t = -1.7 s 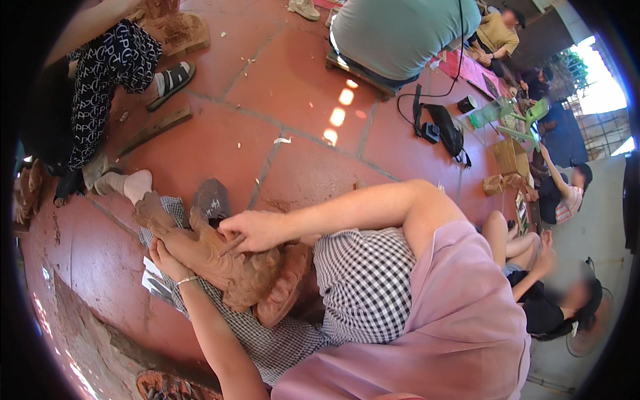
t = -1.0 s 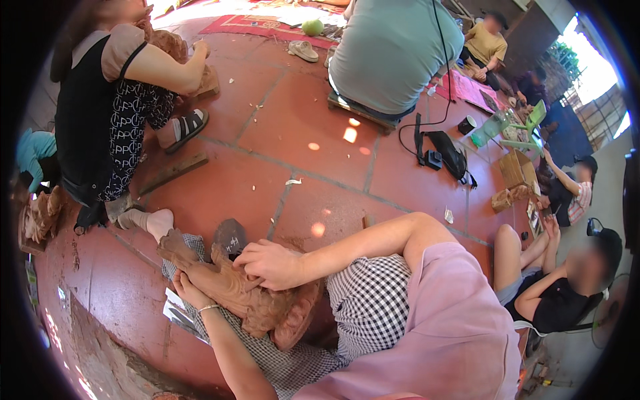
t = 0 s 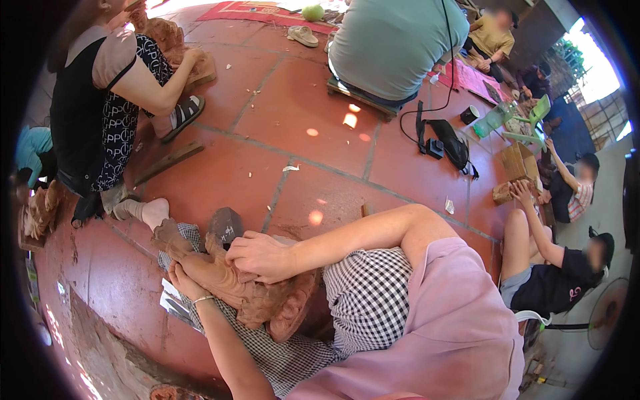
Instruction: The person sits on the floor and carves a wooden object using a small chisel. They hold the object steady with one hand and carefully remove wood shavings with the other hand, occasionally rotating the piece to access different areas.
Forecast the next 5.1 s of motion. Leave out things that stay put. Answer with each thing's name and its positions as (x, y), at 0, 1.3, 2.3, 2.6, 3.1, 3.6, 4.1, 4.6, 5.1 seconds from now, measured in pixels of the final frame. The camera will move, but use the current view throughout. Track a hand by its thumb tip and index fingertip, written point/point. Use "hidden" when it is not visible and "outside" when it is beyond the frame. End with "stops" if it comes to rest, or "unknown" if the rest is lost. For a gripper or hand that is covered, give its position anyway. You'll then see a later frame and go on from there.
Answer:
carved wooden statue: (235, 282) (236, 283) (250, 276) (248, 278) (245, 285) (242, 287) (238, 288) (242, 289) (246, 281)
small chisel: hidden hidden (255, 230) (254, 241) (238, 261) hidden hidden hidden (235, 251)
right hand: (250, 276)/(238, 270) (240, 277)/(234, 269) (252, 237)/(252, 236) (254, 248)/(255, 246) (250, 271)/(257, 264) (239, 276)/(242, 268) (244, 276)/(233, 272) (246, 277)/(238, 270) (240, 259)/(241, 250)

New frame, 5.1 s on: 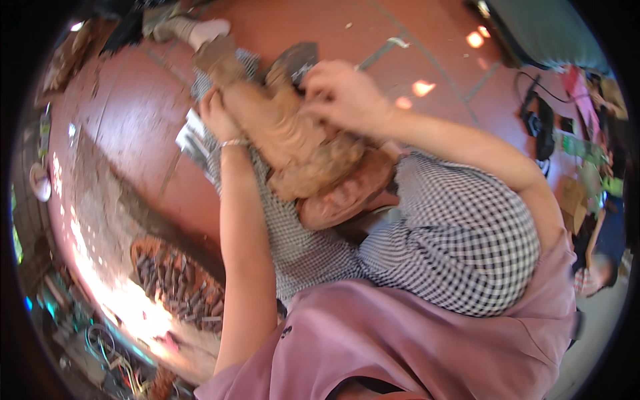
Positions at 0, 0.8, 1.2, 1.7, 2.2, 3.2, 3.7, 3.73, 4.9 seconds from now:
carved wooden statue: (290, 138) (301, 135) (296, 131) (274, 135) (270, 132) (276, 142) (296, 129) stops
small chisel: (305, 97) (323, 108) hidden hidden hidden hidden hidden hidden hidden
right hand: (307, 109)/(313, 99) (337, 121)/(325, 113) (333, 146)/(322, 143) (313, 147)/(311, 145) (308, 145)/(305, 143) (315, 145)/(304, 144) (322, 140)/(318, 139) stops

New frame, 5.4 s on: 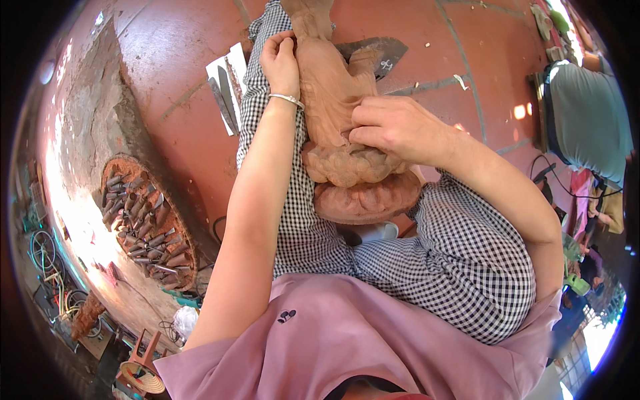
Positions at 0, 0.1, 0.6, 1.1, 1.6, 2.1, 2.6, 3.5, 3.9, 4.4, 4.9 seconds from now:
carved wooden statue: (338, 115) (341, 115) (344, 116) (346, 117) (351, 127) (360, 129) (347, 126) (346, 125) (346, 123) (342, 121) (339, 121)
small chisel: (354, 102) (359, 106) (378, 120) (392, 93) hidden hidden hidden hidden hidden hidden hidden
left hand: (290, 40)/(293, 34) (288, 41)/(292, 35) (288, 40)/(291, 35) (289, 40)/(292, 35) (347, 100)/(344, 83) (355, 97)/(357, 86) (351, 110)/(341, 105) (358, 98)/(346, 101) (355, 94)/(347, 98) (351, 109)/(339, 108) (344, 105)/(333, 103)
right hand: (376, 146)/(365, 139) (389, 146)/(379, 139) (404, 134)/(394, 125) (407, 118)/(397, 107) (379, 120)/(375, 111) (399, 104)/(397, 102) (380, 110)/(375, 114) (382, 111)/(380, 112) stops

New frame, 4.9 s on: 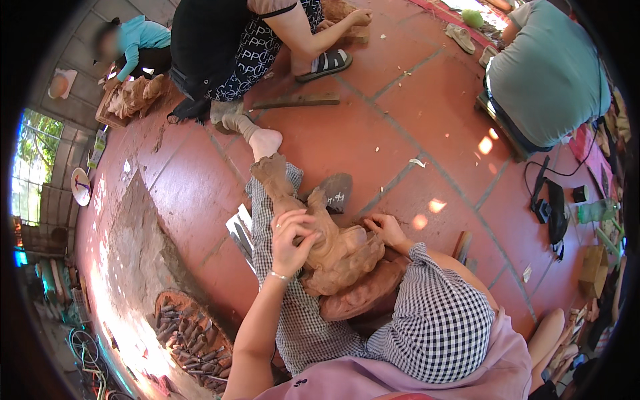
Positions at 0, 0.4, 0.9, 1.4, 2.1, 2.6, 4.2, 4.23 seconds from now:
left hand: (319, 236)/(309, 237) (319, 230)/(309, 235) (319, 221)/(312, 227) (317, 227)/(311, 233) (321, 225)/(313, 229) (321, 235)/(312, 234) stops

